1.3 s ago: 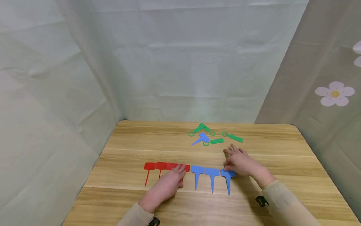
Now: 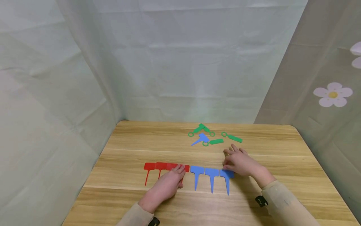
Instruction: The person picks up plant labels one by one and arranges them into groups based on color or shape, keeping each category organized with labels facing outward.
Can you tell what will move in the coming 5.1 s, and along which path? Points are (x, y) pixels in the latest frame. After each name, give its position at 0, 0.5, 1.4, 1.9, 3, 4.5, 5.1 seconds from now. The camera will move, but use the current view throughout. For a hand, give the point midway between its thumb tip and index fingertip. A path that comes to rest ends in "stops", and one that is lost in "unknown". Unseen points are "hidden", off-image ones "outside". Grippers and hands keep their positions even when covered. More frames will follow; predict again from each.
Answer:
right hand: (218, 169) (218, 165) (213, 157) (210, 156) (206, 154) (200, 141) (200, 142)

